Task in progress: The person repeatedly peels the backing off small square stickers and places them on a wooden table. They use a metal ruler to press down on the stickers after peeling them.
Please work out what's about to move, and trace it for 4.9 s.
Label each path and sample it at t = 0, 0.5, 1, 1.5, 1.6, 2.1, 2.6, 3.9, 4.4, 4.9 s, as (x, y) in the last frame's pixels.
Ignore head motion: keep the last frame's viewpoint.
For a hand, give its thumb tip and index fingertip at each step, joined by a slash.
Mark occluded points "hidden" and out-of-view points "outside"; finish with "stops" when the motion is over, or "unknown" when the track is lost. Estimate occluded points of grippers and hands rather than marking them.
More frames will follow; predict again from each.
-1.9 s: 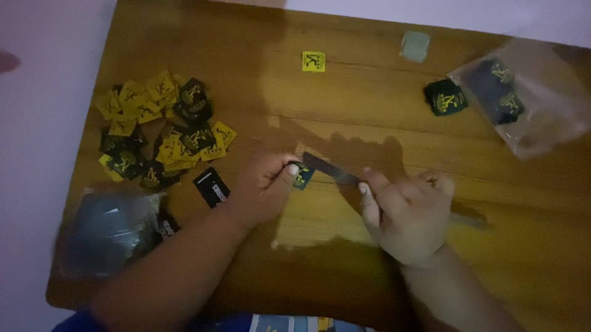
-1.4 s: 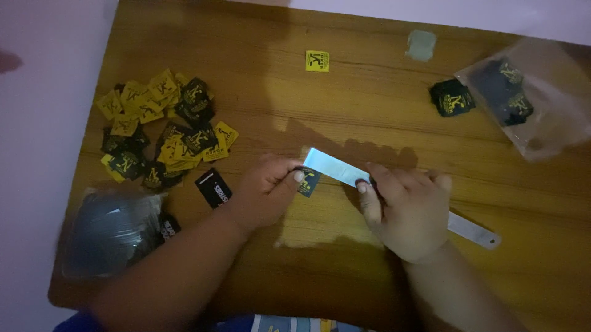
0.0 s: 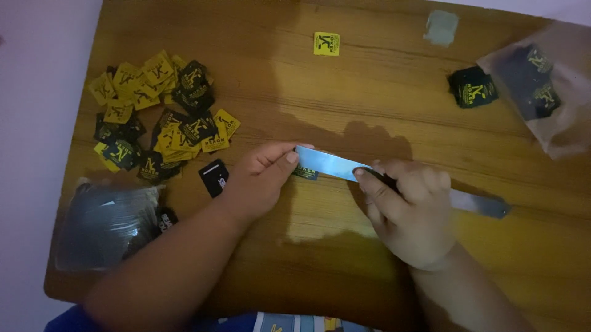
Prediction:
metal ruler: (403, 183) (400, 180) (405, 180) (407, 181) (408, 184) (419, 186) (421, 184) (428, 185) (424, 184) (417, 196)
black square sticker with yellow logo: (307, 167) (305, 171) (308, 169) (310, 169) (310, 171) (299, 164) (308, 163) (319, 163) (303, 153) (302, 152)
left hand: (293, 152)/(310, 145) (298, 159)/(313, 152) (294, 155)/(314, 154) (296, 157)/(317, 152) (297, 162)/(316, 156) (287, 148)/(302, 149) (292, 158)/(303, 148) (302, 158)/(307, 157) (292, 154)/(291, 143) (292, 148)/(292, 145)
right hand: (375, 183)/(354, 173) (374, 184)/(352, 174) (373, 180)/(349, 168) (376, 180)/(349, 173) (373, 182)/(350, 174) (373, 181)/(360, 176) (378, 177)/(366, 172) (384, 182)/(370, 180) (379, 181)/(372, 176) (377, 190)/(363, 184)

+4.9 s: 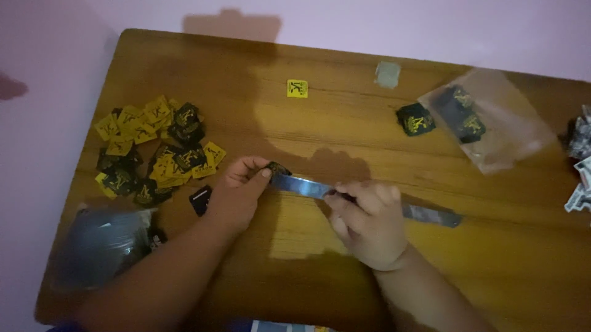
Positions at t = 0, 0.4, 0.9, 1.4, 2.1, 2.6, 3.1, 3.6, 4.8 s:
metal ruler: (366, 200) (365, 198) (367, 196) (367, 195) (370, 192) (370, 190) (369, 192) (380, 201) (380, 201)
black square sticker with yellow logo: (278, 172) (278, 183) (285, 186) (288, 179) (290, 186) (287, 190) (284, 182) (297, 208) (305, 206)
left hand: (269, 169)/(270, 167) (265, 172)/(272, 175) (271, 182)/(276, 182) (273, 179)/(280, 175) (274, 180)/(280, 180) (275, 182)/(282, 179) (273, 178)/(277, 176) (296, 208)/(295, 207) (292, 202)/(297, 199)
right hand: (336, 198)/(324, 194) (334, 197)/(327, 191) (337, 198)/(332, 196) (335, 194)/(327, 189) (341, 193)/(331, 186) (338, 192)/(328, 184) (338, 194)/(327, 190) (314, 221)/(315, 196) (305, 208)/(308, 201)

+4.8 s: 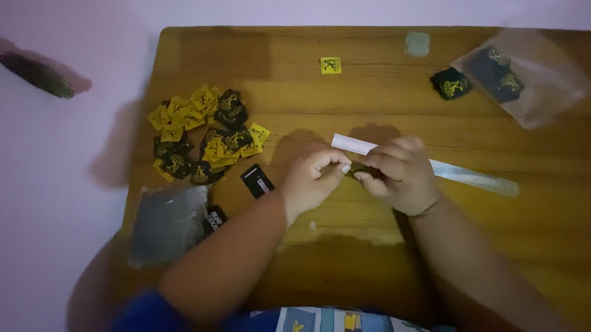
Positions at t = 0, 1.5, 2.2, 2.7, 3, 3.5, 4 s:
left hand: (343, 168)/(347, 165) (348, 168)/(350, 169) (355, 171)/(352, 170) (353, 164)/(349, 172) (351, 165)/(350, 174) (347, 162)/(345, 172) (353, 172)/(342, 180)
right hand: (358, 170)/(360, 163) (355, 172)/(356, 172) (366, 168)/(366, 166) (363, 171)/(364, 163) (363, 176)/(365, 167) (374, 167)/(378, 143) (366, 167)/(363, 164)

